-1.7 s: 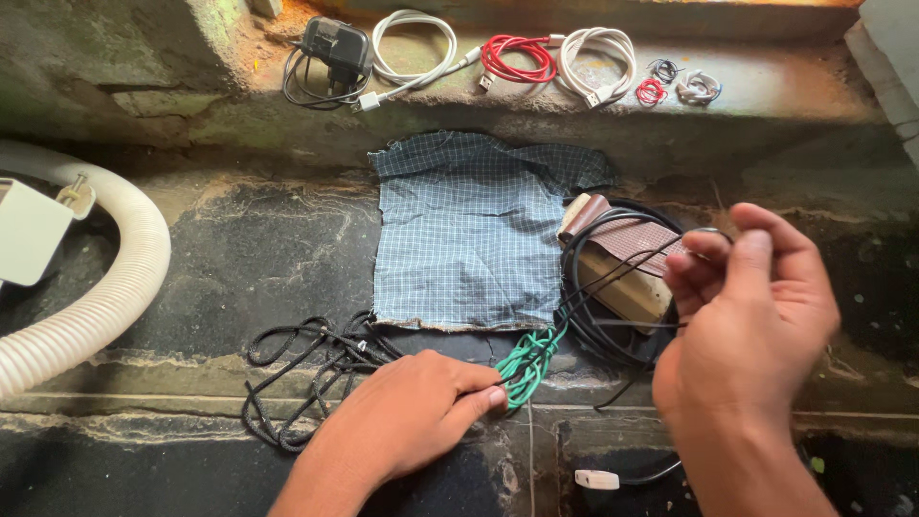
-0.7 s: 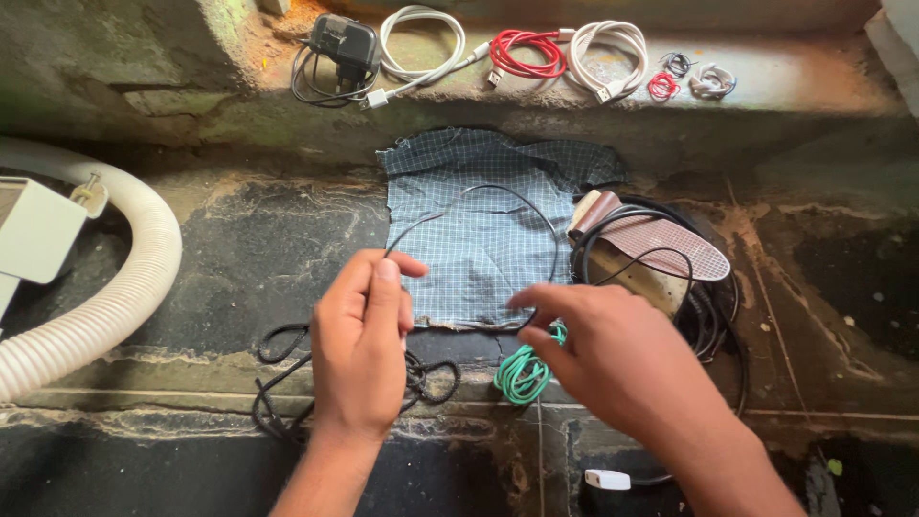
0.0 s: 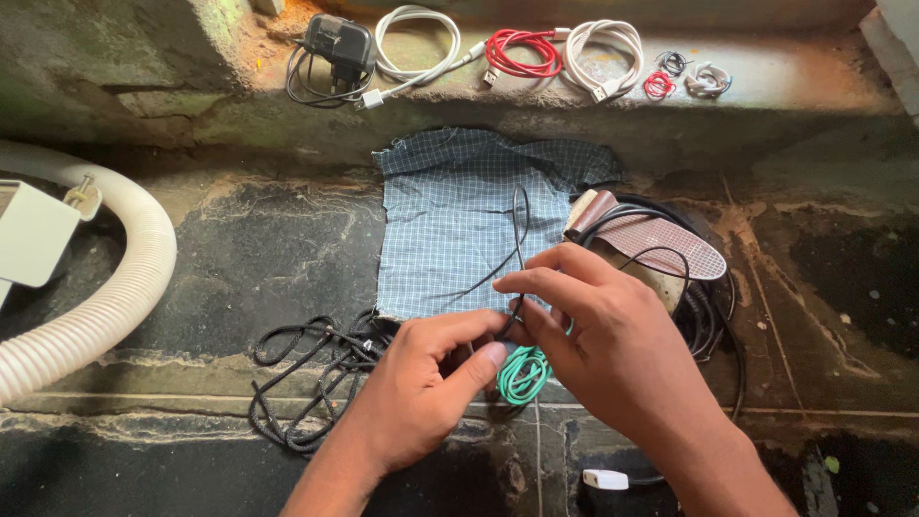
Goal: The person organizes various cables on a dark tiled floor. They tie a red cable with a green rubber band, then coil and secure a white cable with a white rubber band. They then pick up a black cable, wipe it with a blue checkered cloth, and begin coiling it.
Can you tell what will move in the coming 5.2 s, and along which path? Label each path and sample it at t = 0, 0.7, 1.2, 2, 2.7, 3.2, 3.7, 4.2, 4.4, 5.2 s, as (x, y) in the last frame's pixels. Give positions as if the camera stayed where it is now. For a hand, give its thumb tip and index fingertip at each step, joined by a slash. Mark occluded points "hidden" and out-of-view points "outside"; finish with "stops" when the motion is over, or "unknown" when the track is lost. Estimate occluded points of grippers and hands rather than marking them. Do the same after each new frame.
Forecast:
thin black cable: (513, 309) (494, 333) (493, 330) (490, 336) (486, 335) (485, 337) (480, 347) (465, 288) (486, 337) (491, 343)
left hand: (503, 351)/(519, 339) (476, 344)/(474, 373) (483, 343)/(486, 329) (478, 343)/(469, 336) (467, 326)/(461, 327) (479, 345)/(474, 335) (473, 355)/(461, 350) (449, 327)/(444, 334) (472, 355)/(467, 346) (484, 354)/(479, 336)
right hand: (521, 313)/(502, 284) (526, 349)/(515, 317) (507, 347)/(515, 329) (506, 355)/(511, 337) (498, 356)/(507, 338) (492, 359)/(503, 344) (492, 367)/(496, 351) (498, 365)/(505, 354) (504, 360)/(510, 350) (502, 355)/(509, 354)

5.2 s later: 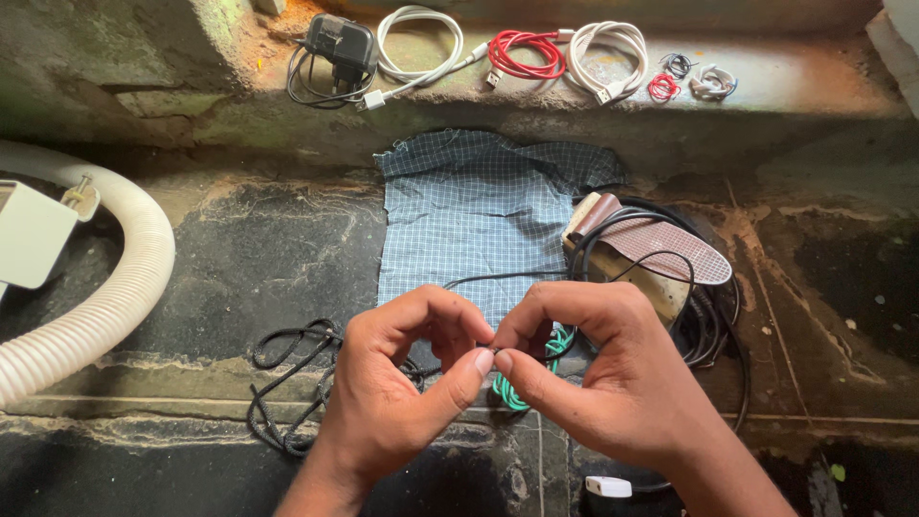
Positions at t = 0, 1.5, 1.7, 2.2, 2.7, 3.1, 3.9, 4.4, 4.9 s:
thin black cable: (492, 349) (507, 332) (509, 334) (506, 334) (497, 341) (498, 341) (500, 327) (505, 332) (478, 332)
left hand: (486, 361)/(481, 342) (505, 352)/(500, 349) (501, 355)/(492, 359) (497, 358)/(483, 362) (478, 351)/(470, 347) (478, 348)/(474, 347) (485, 335)/(485, 322) (503, 344)/(483, 340) (468, 336)/(454, 332)
right hand: (505, 361)/(511, 360) (521, 333)/(513, 327) (528, 334)/(512, 328) (525, 333)/(508, 324) (523, 353)/(515, 337) (521, 355)/(517, 341) (508, 335)/(519, 314) (508, 344)/(519, 324) (487, 354)/(492, 338)

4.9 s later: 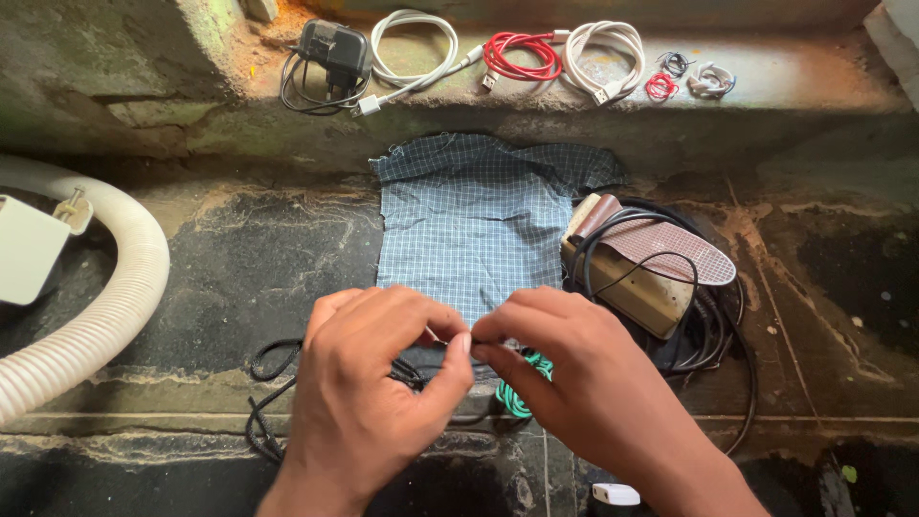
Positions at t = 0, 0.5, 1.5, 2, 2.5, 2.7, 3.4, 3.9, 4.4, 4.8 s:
thin black cable: (472, 339) (467, 346) (480, 341) (466, 276) (373, 364) (578, 178) (482, 270) (399, 349) (509, 319) (440, 289)
left hand: (463, 343)/(448, 340) (456, 347)/(439, 355) (457, 331)/(456, 307) (431, 310)/(427, 345) (343, 282)/(351, 319) (376, 287)/(363, 275) (388, 301)/(402, 338) (399, 287)/(416, 296) (451, 329)/(469, 371) (368, 283)/(403, 311)
right hand: (483, 361)/(487, 344) (477, 371)/(481, 358) (506, 317)/(500, 307) (876, 202)/(847, 206) outside (890, 204)/(868, 211) outside/(913, 219) (536, 392)/(537, 379) (647, 242)/(653, 246) (566, 317)/(576, 322)

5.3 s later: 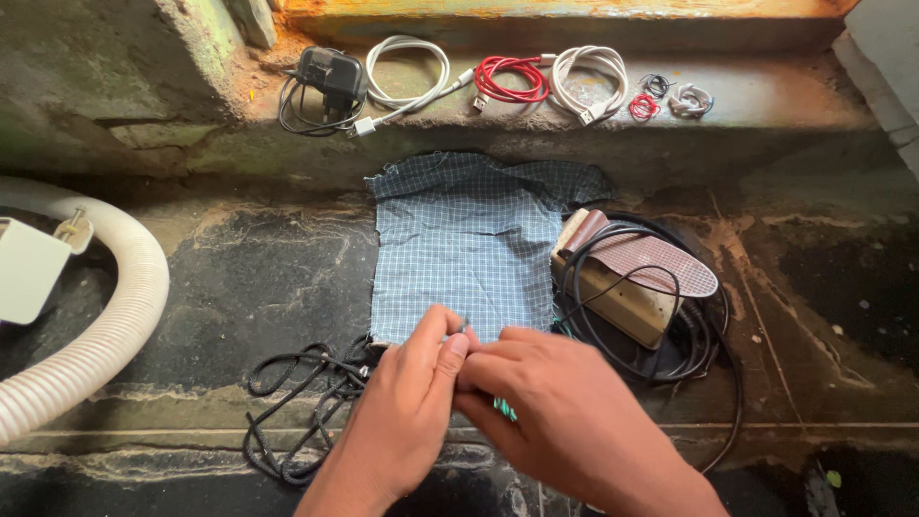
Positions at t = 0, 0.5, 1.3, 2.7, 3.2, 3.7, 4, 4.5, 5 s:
thin black cable: (465, 333) (459, 319) (464, 363) (468, 361) (464, 339) (490, 329) (489, 335) (456, 358) (479, 362)
left hand: (456, 332)/(459, 352) (461, 343)/(465, 347) (436, 373)/(463, 368) (443, 324)/(457, 321) (440, 318)/(465, 318) (440, 328)/(463, 305) (455, 349)/(487, 339) (423, 317)/(429, 366) (462, 338)/(457, 379)
right hand: (459, 413)/(462, 394) (474, 361)/(489, 348) (485, 336)/(485, 354) (479, 360)/(483, 340) (487, 348)/(485, 343) (516, 312)/(524, 317) (510, 316)/(521, 320) (469, 353)/(490, 363) (469, 374)/(477, 335)

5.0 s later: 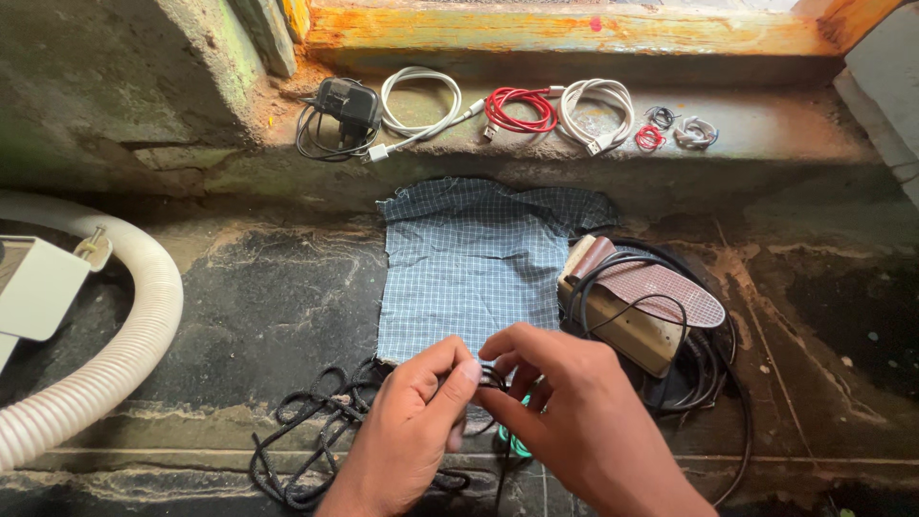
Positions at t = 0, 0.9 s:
left hand: (472, 361)/(466, 401) (445, 352)/(472, 357)
right hand: (478, 397)/(487, 358) (498, 358)/(494, 326)

